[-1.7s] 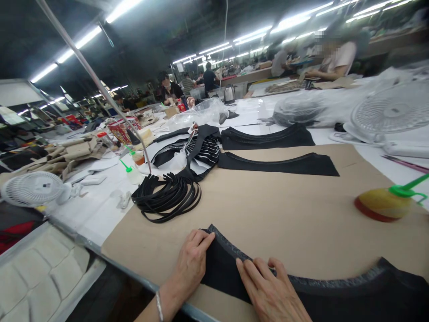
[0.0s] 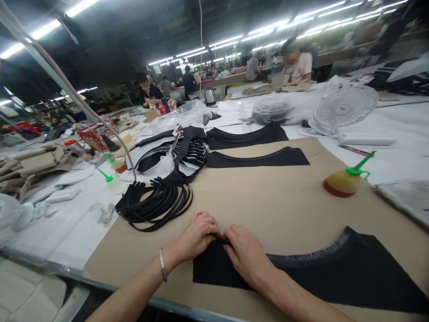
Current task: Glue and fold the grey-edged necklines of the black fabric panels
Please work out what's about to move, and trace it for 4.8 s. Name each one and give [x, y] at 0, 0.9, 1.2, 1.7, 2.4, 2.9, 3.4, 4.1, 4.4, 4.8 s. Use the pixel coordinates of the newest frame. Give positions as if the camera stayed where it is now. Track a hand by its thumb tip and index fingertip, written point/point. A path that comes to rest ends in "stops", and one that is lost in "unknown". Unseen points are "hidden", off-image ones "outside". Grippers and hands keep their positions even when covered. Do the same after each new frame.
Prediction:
black fabric panel with grey-edged neckline: [295, 279] [292, 276] [292, 277] [290, 275] [287, 274] [287, 273] [285, 272] [281, 271] stops
left hand: [214, 237]/[223, 241] [210, 242]/[221, 239] [209, 234]/[219, 227] [209, 234]/[215, 234] [205, 233]/[214, 237] [197, 232]/[212, 236] [196, 242]/[208, 238] [194, 243]/[206, 236] stops
right hand: [229, 246]/[224, 245] [231, 252]/[223, 248] [225, 245]/[221, 242] [221, 241]/[217, 238] [221, 244]/[216, 242] [223, 248]/[214, 240] [218, 242]/[210, 236] [218, 237]/[204, 230] [219, 238]/[203, 230] [217, 240]/[202, 230]

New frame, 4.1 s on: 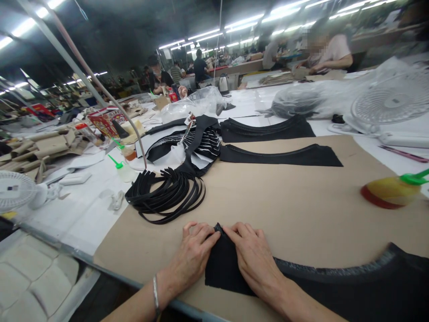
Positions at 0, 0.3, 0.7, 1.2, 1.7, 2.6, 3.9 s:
left hand: [209, 243]/[223, 237] [210, 244]/[223, 237] [209, 243]/[223, 235] [206, 245]/[221, 237] [204, 246]/[218, 242] [210, 235]/[223, 233] [210, 233]/[222, 233]
right hand: [237, 240]/[219, 230] [237, 241]/[218, 230] [235, 243]/[218, 230] [230, 241]/[217, 228] [231, 240]/[218, 225] [226, 235]/[223, 235] [231, 238]/[228, 241]

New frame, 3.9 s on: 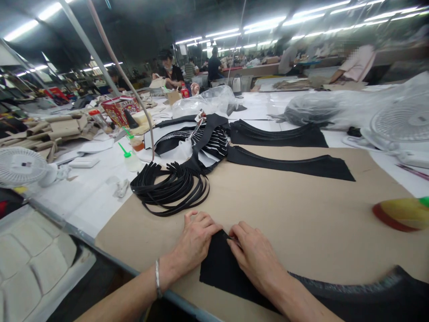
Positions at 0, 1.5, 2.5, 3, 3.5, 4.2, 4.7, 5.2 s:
black fabric panel with grey-edged neckline: [318, 302] [322, 303] [322, 303] [328, 309] [325, 310] [317, 308] [316, 306] [322, 309]
left hand: [212, 231]/[224, 233] [223, 228]/[225, 233] [216, 243]/[228, 235] [210, 242]/[230, 236] [245, 266]/[257, 258] [247, 273]/[259, 271] [252, 268]/[264, 273] [245, 285]/[262, 271]
right hand: [233, 239]/[230, 241] [237, 255]/[229, 240] [239, 255]/[229, 239] [253, 260]/[245, 242] [266, 272]/[261, 261] [271, 278]/[266, 275] [274, 278]/[270, 281] [280, 282]/[277, 291]

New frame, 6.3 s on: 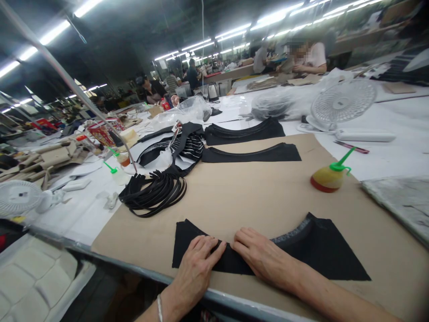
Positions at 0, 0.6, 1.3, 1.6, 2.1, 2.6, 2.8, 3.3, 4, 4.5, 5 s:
black fabric panel with grey-edged neckline: [257, 257] [257, 261] [256, 264] [256, 264] [259, 269] [260, 270] [261, 271] [262, 272] [252, 276] stops
left hand: [211, 257]/[227, 244] [229, 255]/[240, 249] [229, 258]/[239, 254] [230, 257]/[244, 255] [234, 261]/[247, 255] [231, 274]/[248, 254] [232, 276]/[248, 255] [231, 283]/[245, 258] [242, 268]/[255, 262] [243, 266]/[261, 267] [253, 280]/[264, 266]
right hand: [241, 250]/[236, 257] [245, 260]/[243, 251] [252, 264]/[249, 254] [253, 259]/[250, 255] [257, 257]/[257, 265] [262, 263]/[257, 265] [265, 264]/[258, 266] [265, 268]/[258, 270] [266, 274]/[261, 266] [275, 270]/[270, 268] [273, 270]/[277, 279]

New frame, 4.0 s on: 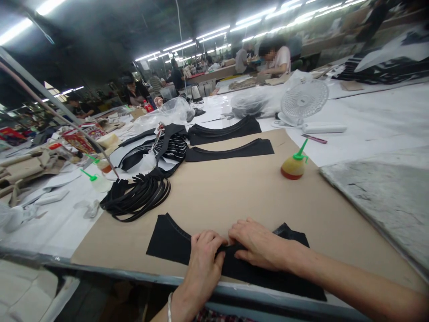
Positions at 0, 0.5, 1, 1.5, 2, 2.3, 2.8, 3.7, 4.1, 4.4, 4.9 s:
black fabric panel with grey-edged neckline: [227, 259] [226, 260] [227, 259] [227, 261] [229, 263] [227, 264] [226, 265] [227, 265] [224, 268] stops
left hand: [218, 254]/[229, 246] [219, 252]/[235, 250] [227, 262]/[237, 249] [224, 268]/[237, 247] [223, 279]/[235, 258] [225, 262]/[232, 249] [242, 254]/[256, 252] [250, 271]/[261, 251] [246, 266]/[260, 253] [249, 266]/[262, 252] [248, 264]/[255, 252]
right hand: [238, 255]/[234, 249] [246, 251]/[242, 250] [244, 251]/[247, 258] [249, 254]/[248, 259] [252, 256]/[249, 259] [254, 262]/[253, 252] [266, 252]/[263, 255] [270, 254]/[274, 260] [272, 255]/[275, 260] [272, 255]/[275, 260] [276, 261]/[270, 247]

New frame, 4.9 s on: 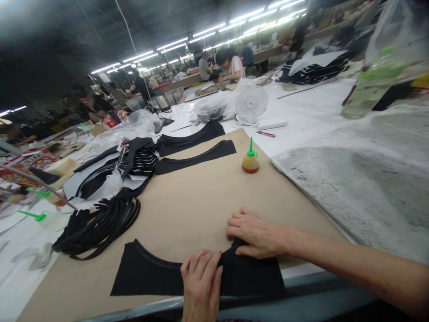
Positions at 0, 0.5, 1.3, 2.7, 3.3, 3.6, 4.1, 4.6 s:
left hand: [215, 265]/[220, 251] [224, 255]/[237, 245] [224, 257]/[235, 250] [233, 272]/[241, 250] [236, 248]/[242, 238] [239, 247]/[249, 239] [242, 259]/[248, 239] [244, 257]/[250, 238]
right hand: [240, 254]/[233, 242] [242, 248]/[240, 245] [244, 246]/[240, 244] [252, 246]/[253, 250] [254, 239]/[249, 237] [255, 238]/[254, 238] [259, 237]/[263, 240] [264, 234]/[261, 238]

